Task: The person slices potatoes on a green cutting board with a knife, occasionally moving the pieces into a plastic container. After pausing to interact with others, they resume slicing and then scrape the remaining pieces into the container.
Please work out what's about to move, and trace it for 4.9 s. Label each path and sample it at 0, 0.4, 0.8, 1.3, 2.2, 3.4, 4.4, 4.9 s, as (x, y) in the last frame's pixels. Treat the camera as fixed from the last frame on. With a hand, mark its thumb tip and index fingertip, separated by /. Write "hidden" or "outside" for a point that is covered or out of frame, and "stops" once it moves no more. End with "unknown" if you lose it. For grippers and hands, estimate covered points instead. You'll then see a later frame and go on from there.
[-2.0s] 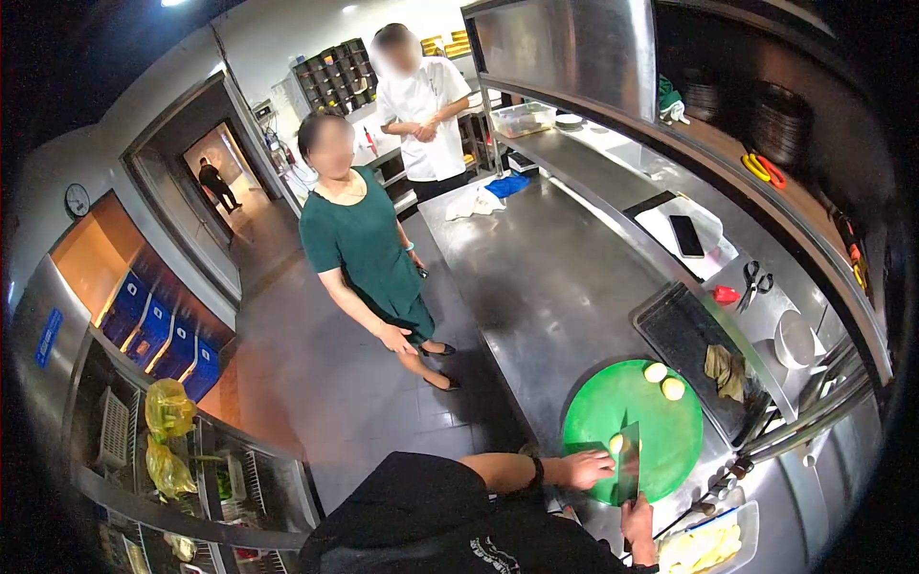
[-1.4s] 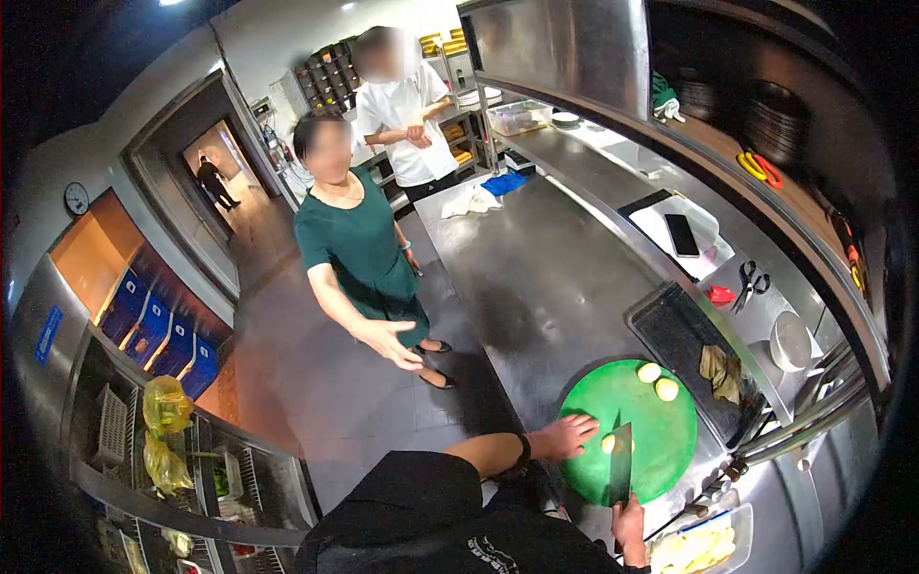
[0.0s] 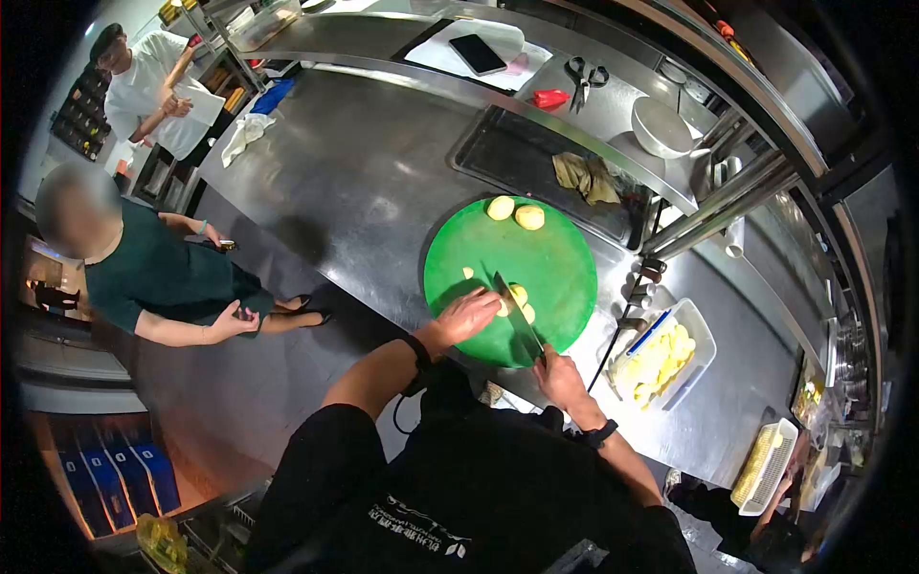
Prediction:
steel cleaver: (520, 314) (521, 318) (517, 316) (515, 315) (514, 323) (537, 314) (554, 337) (520, 324)
left hand: (492, 315)/(496, 310) (492, 315)/(495, 311) (492, 314)/(495, 310) (490, 314)/(495, 309) (487, 316)/(494, 311) (489, 305)/(492, 282) (529, 324)/(528, 281) (538, 298)/(530, 268)
right hand: (536, 364)/(544, 352) (542, 370)/(550, 360) (532, 360)/(540, 354) (533, 365)/(541, 356) (529, 367)/(538, 355) (572, 366)/(571, 335) (552, 371)/(549, 395) (511, 354)/(510, 366)

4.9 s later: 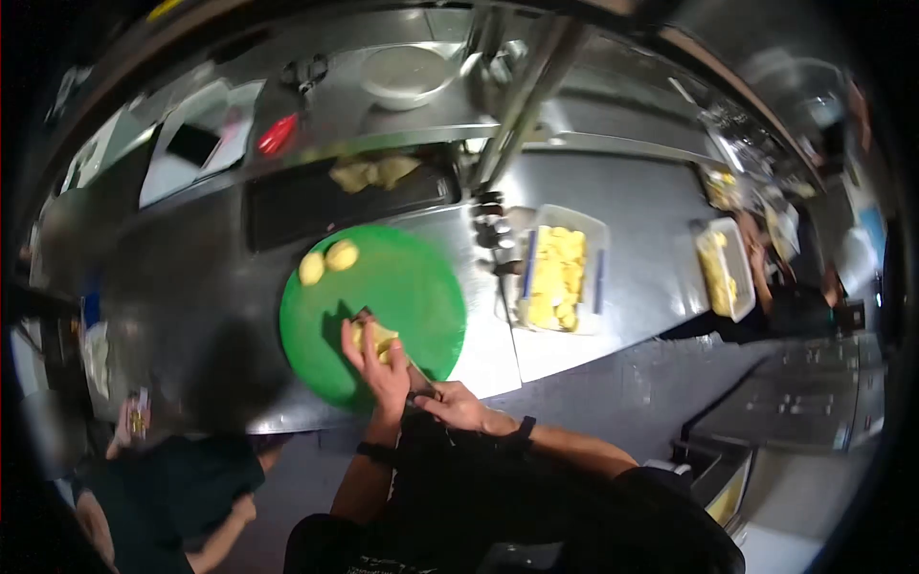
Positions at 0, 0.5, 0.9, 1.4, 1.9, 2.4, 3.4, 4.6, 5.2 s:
steel cleaver: (404, 367) (590, 328) (651, 308) (601, 279) (470, 344) (459, 338) (389, 361) (407, 342) (430, 372)
sliced potato pieces: (376, 340) (587, 270) (553, 250) hidden hidden hidden hidden hidden hidden
round peeled potato: (342, 255) (342, 255) (342, 255) (342, 255) (334, 251) (374, 331) (367, 357) (407, 337) (408, 347)
peeled potato half: hidden hidden hidden hidden hidden hidden hidden (346, 333) (310, 337)
left hand: (397, 341)/(368, 321) (594, 273)/(579, 247) (564, 265)/(555, 251) (497, 277)/(482, 249) (355, 260)/(347, 242) (377, 350)/(384, 336) (374, 370)/(371, 359) (353, 346)/(339, 332) (414, 358)/(410, 346)
right hand: (416, 400)/(425, 406) (586, 370)/(592, 384) (654, 346)/(654, 358) (620, 316)/(625, 328) (498, 383)/(505, 376) (491, 376)/(500, 378) (444, 397)/(445, 386) (461, 372)/(460, 357) (469, 391)/(453, 368)

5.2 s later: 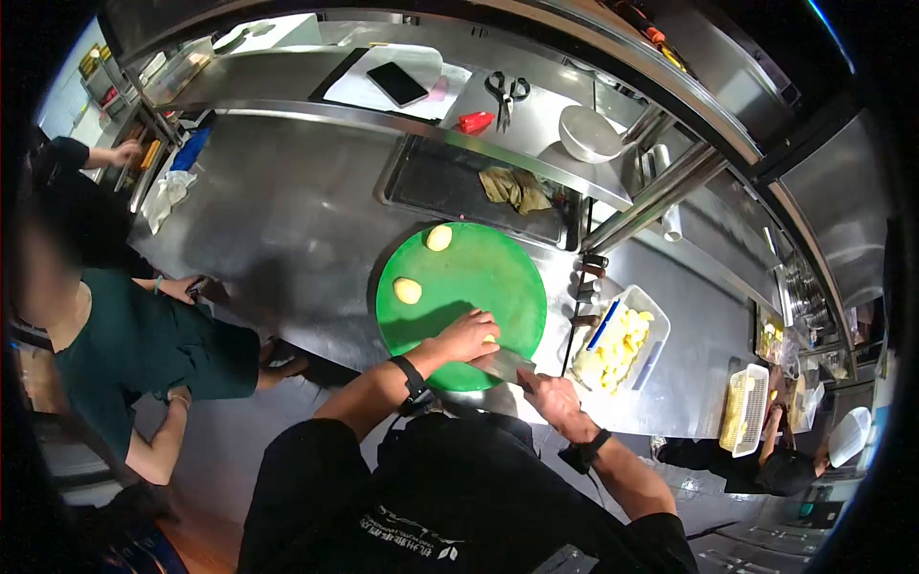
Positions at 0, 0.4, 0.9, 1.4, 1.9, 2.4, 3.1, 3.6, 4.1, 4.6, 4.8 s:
steel cleaver: (501, 364) (533, 385) (535, 374) (536, 368) (536, 355) (506, 335) (483, 342) (477, 343) stops
round peeled potato: (488, 339) (456, 319) (455, 323) (455, 324) (455, 327) (455, 336) stops
left hand: (492, 349)/(492, 338) (463, 332)/(466, 312) (457, 332)/(463, 317) (458, 334)/(461, 317) (455, 339)/(462, 316) (457, 346)/(458, 323) (452, 341)/(455, 339) (451, 339)/(454, 337) (449, 343)/(454, 340) stops
right hand: (525, 395)/(522, 370) (551, 425)/(553, 418) (533, 415)/(536, 412) (535, 412)/(537, 410) (529, 400)/(535, 396) (517, 383)/(524, 371) (508, 388)/(511, 378) (502, 385)/(507, 379) (497, 390)/(502, 377) (490, 391)/(497, 381) (497, 398)/(502, 384)

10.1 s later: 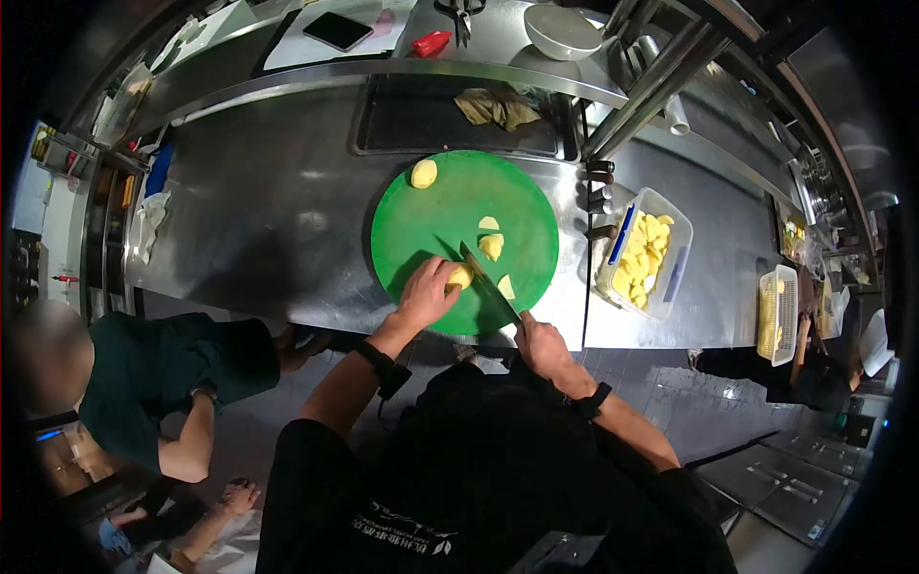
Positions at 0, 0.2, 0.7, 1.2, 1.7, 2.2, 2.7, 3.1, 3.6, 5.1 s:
steel cleaver: (488, 283) (488, 282) (488, 280) (482, 280) (479, 279) (474, 281) (473, 275) (478, 269) (471, 276) (461, 273)
right hand: (519, 331)/(522, 320) (521, 330)/(525, 320) (522, 329)/(525, 317) (514, 329)/(517, 315) (511, 333)/(515, 316) (506, 333)/(510, 318) (503, 318)/(504, 297) (518, 319)/(520, 307) (504, 319)/(507, 308) (501, 316)/(502, 307)

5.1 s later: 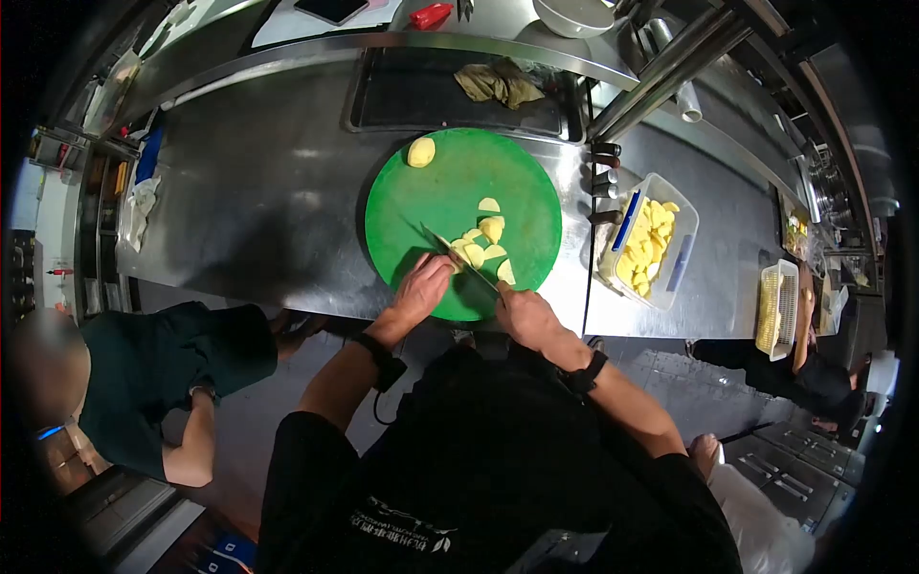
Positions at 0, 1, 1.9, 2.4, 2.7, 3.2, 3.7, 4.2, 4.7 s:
steel cleaver: (459, 258) (478, 248) (560, 263) (513, 249) (486, 240) (508, 214) (699, 263) (726, 265) (637, 249)
round peeled potato: (491, 228) (491, 228) (502, 226) (489, 247) (480, 241) (504, 223) (690, 222) hidden hidden
peeled potato half: (458, 258) (464, 257) (489, 244) (487, 253) (481, 246) (514, 226) (690, 227) hidden hidden
left hand: (447, 276)/(452, 270) (435, 266)/(438, 259) (496, 256)/(499, 207) (493, 279)/(498, 225) (498, 261)/(487, 215) (516, 219)/(509, 193) (677, 228)/(676, 212) (685, 264)/(669, 259) (436, 167)/(427, 139)
right hand: (501, 304)/(503, 295) (518, 299)/(521, 279) (588, 307)/(586, 314) (522, 291)/(518, 304) (496, 283)/(493, 297) (522, 269)/(513, 280) (690, 295)/(683, 305) (721, 298)/(714, 305) (649, 302)/(648, 309)

